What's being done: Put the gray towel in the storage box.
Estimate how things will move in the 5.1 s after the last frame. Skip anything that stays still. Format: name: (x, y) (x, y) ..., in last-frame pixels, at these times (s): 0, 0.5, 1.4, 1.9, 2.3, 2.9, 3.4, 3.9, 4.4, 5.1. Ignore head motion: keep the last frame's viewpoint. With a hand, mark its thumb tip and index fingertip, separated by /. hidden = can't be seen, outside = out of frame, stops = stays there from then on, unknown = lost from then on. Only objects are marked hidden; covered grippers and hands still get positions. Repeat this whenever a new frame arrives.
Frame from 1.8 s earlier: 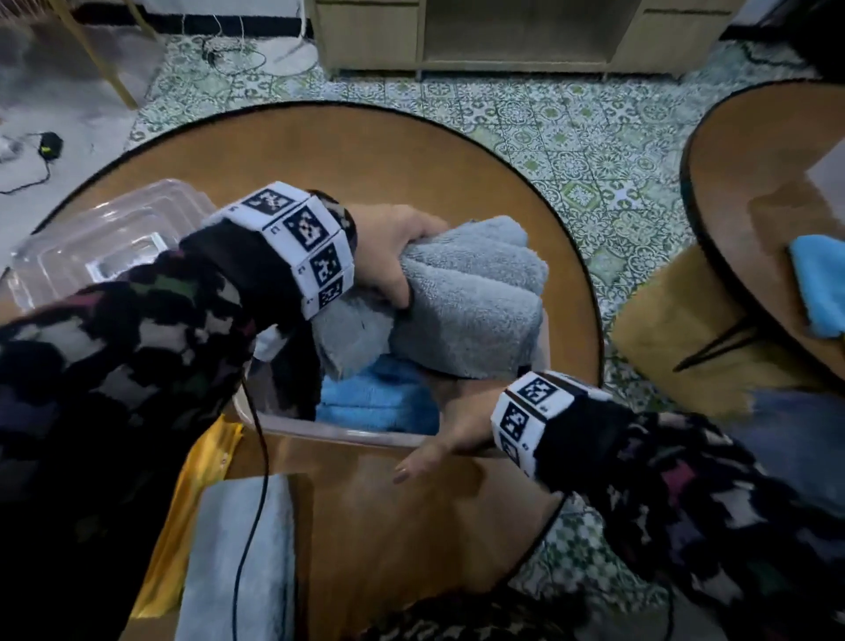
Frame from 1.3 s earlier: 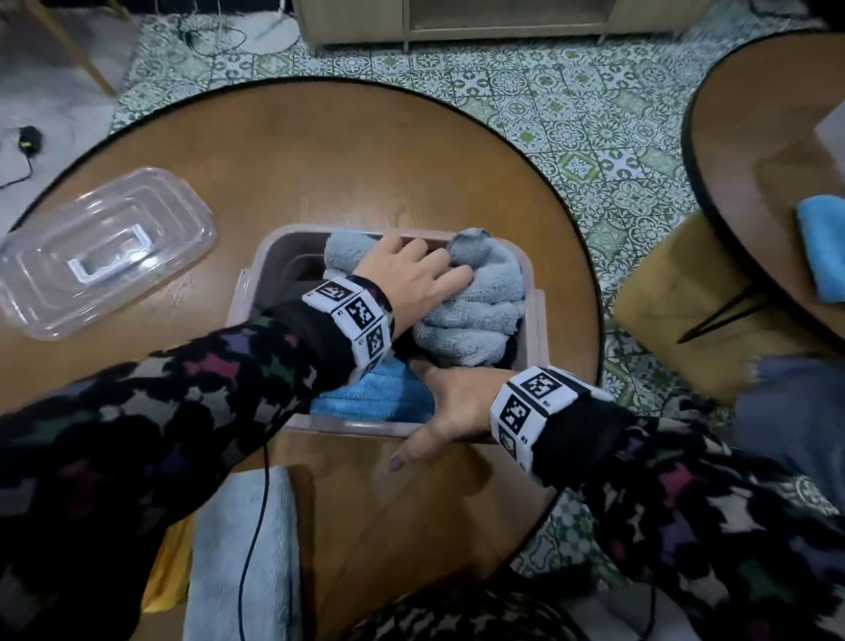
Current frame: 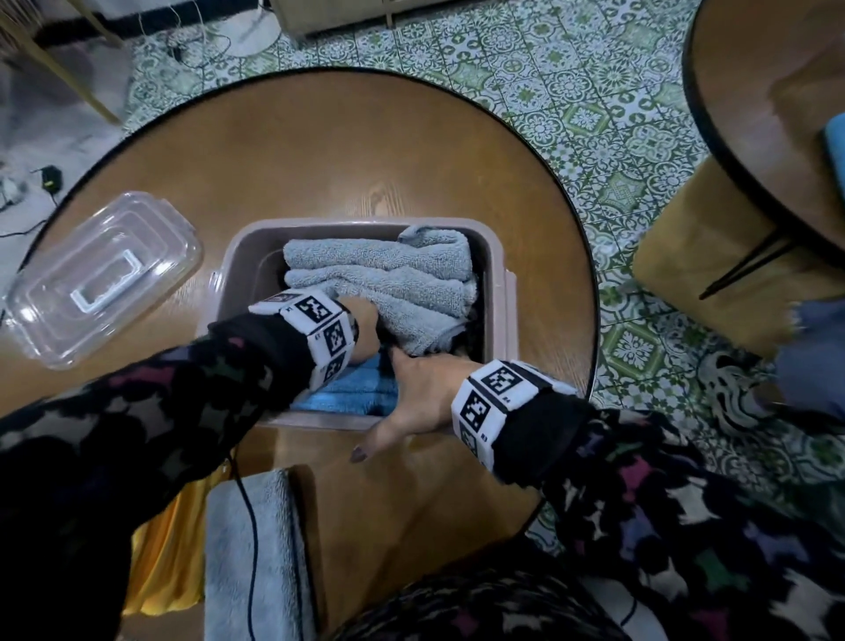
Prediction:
bunch of gray towels: (389, 284) (414, 287) (394, 276) (404, 273) (418, 310) (435, 327) (409, 324) (387, 315) stops
folded gray towel: (257, 560) (257, 560) (257, 560) (257, 560) (257, 560) (257, 560) (257, 560) (257, 560) (257, 560) (286, 560)
left hand: (363, 334)/(352, 338) (374, 322)/(378, 346) (448, 343)/(447, 335) (463, 333)/(459, 346) (413, 272)/(434, 266) (436, 300)/(437, 312) (412, 294)/(406, 289) (388, 275)/(389, 259) (249, 516)/(240, 523) (301, 563)/(276, 537)
right hand: (349, 458)/(382, 353) (349, 462)/(389, 387) (353, 462)/(378, 386) (351, 464)/(384, 389) (352, 460)/(390, 384) (366, 461)/(387, 370) (361, 467)/(386, 368) (359, 462)/(386, 368) (355, 464)/(380, 371) (351, 464)/(379, 364)

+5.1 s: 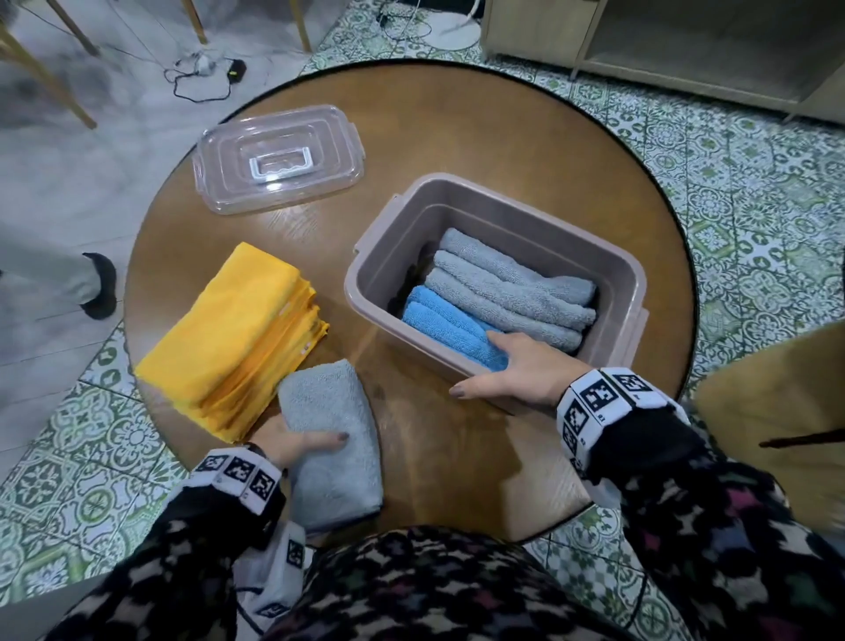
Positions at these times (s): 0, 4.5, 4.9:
folded gray towel: (333, 443) (422, 254) (422, 254)
left hand: (357, 446)/(324, 423) (446, 319)/(438, 317) (433, 331)/(459, 314)

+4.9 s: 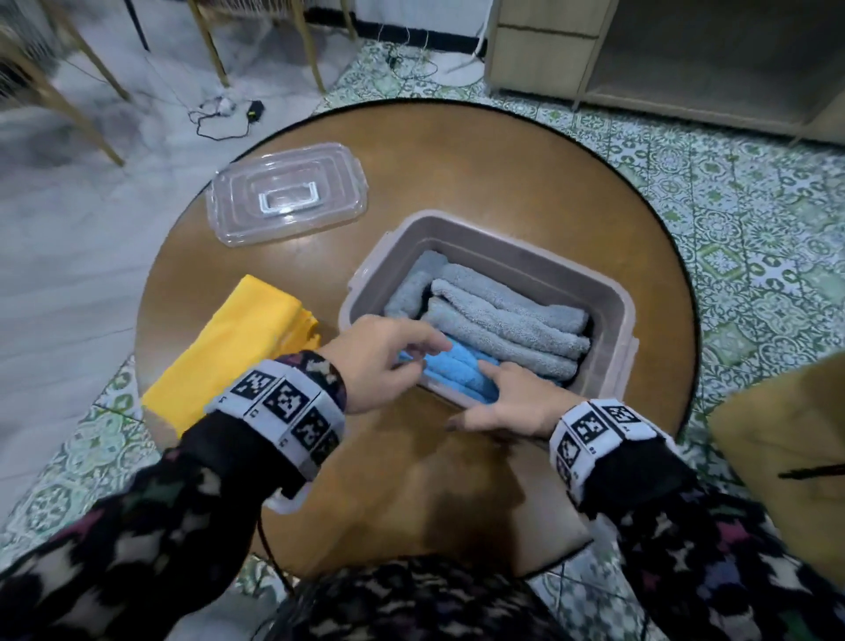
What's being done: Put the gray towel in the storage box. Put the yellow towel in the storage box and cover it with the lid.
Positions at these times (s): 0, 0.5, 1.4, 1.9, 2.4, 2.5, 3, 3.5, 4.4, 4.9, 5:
stack of yellow towels: (231, 346) (231, 346) (231, 346) (231, 346) (231, 346) (231, 346) (231, 346) (231, 346) (242, 369) (185, 349) (179, 347)
folded yellow towel: hidden hidden (151, 320) (197, 326) (206, 327) (186, 294) (171, 335) (177, 347) (249, 362) (162, 328) (152, 324)
left hand: (423, 360)/(450, 343) (220, 316)/(227, 294) (131, 321)/(153, 302) (183, 336)/(205, 307) (194, 330)/(210, 317) (178, 305)/(207, 287) (66, 285)/(97, 285) (134, 349)/(209, 335) (248, 363)/(225, 337) (169, 329)/(164, 338) (160, 328)/(160, 332)
right hand: (439, 426)/(474, 364) (310, 332)/(316, 301) (264, 401)/(274, 395) (239, 330)/(235, 352) (226, 353)/(240, 371) (199, 341)/(224, 361) (241, 313)/(243, 303) (248, 304)/(250, 298) (257, 348)/(301, 357) (296, 368)/(284, 372) (306, 379)/(294, 377)

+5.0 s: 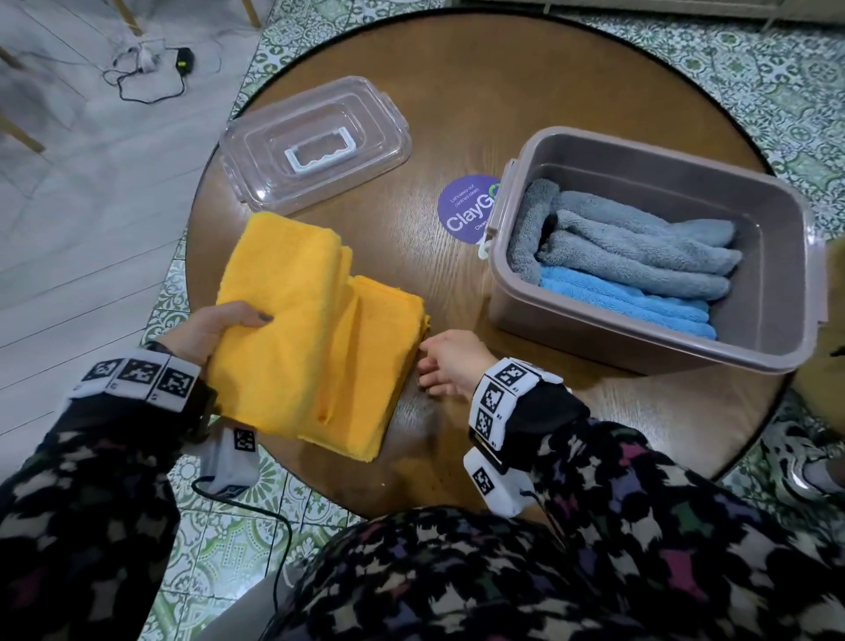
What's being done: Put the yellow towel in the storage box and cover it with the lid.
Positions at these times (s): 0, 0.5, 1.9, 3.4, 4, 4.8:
stack of yellow towels: (317, 341) (356, 357) (648, 163) (836, 217) (818, 203) outside
folded yellow towel: (275, 321) (351, 351) hidden hidden hidden hidden
left hand: (282, 324)/(288, 329) (359, 350)/(346, 326) (595, 177)/(543, 189) (629, 196)/(590, 175) (713, 183)/(593, 197) (631, 193)/(651, 198)
right hand: (430, 351)/(413, 351) (404, 375)/(399, 366) (546, 152)/(574, 103) (710, 213)/(690, 205) (726, 192)/(708, 190) (765, 121)/(697, 153)

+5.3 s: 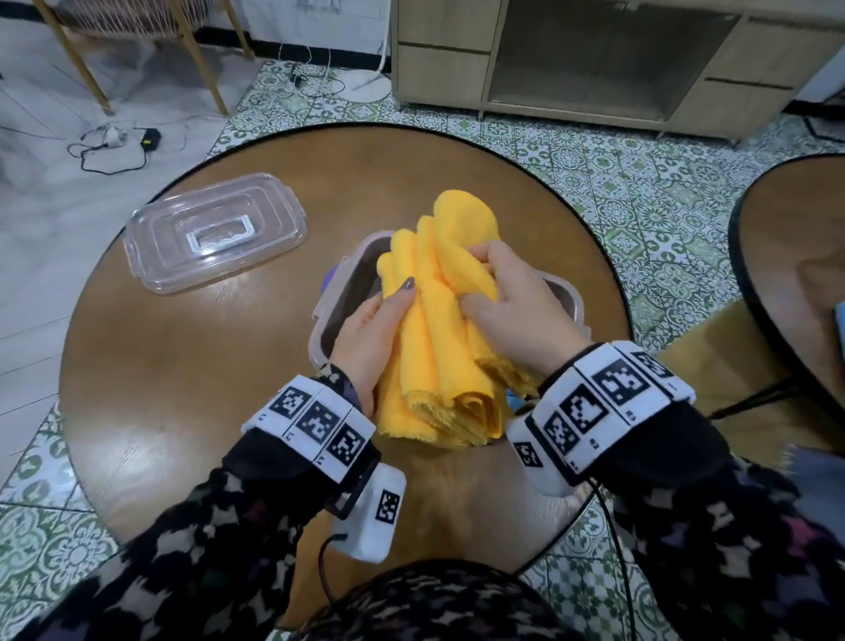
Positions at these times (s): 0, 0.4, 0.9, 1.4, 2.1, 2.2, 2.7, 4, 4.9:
stack of yellow towels: (444, 324) (441, 317) (488, 297) (432, 339) (430, 344) (429, 342) (450, 371) (460, 355) (458, 347)
folded yellow towel: hidden hidden (385, 321) (313, 279) (350, 252) (384, 244) (505, 320) hidden hidden
left hand: (428, 273)/(415, 289) (397, 267)/(432, 279) (369, 283)/(372, 292) (300, 250)/(315, 255) (346, 223)/(360, 187) (371, 222)/(409, 190) (476, 332)/(525, 290) (409, 362)/(455, 299) (458, 344)/(449, 275)
right hand: (451, 284)/(452, 255) (415, 281)/(448, 263) (482, 290)/(502, 249) (470, 338)/(432, 299) (468, 381)/(447, 329) (470, 378)/(445, 324) (478, 411)/(457, 348) (508, 378)/(505, 329) (476, 329)/(495, 287)

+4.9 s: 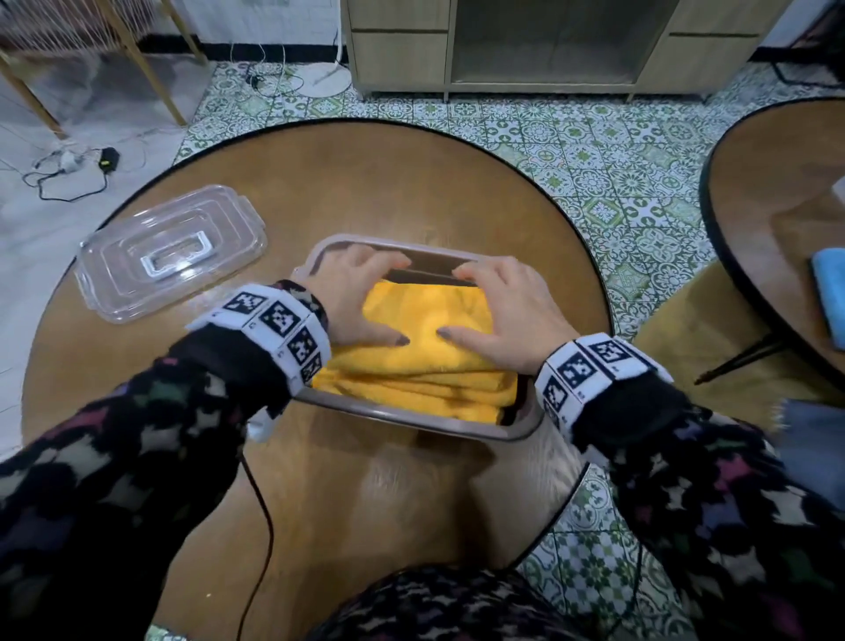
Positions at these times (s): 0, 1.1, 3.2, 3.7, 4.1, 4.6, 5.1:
stack of yellow towels: (420, 350) (416, 358) (416, 350) (411, 348) (410, 351) (401, 346) (405, 343)
left hand: (417, 348)/(405, 274) (364, 345)/(344, 298) (353, 296)/(333, 305) (361, 293)/(333, 295) (381, 323)/(349, 302) (350, 311)/(339, 293) (361, 280)/(351, 271)
right hand: (434, 330)/(453, 282) (444, 342)/(464, 323) (467, 297)/(485, 247) (452, 311)/(458, 302) (435, 333)/(458, 321) (414, 400)/(406, 333) (449, 318)/(456, 296)

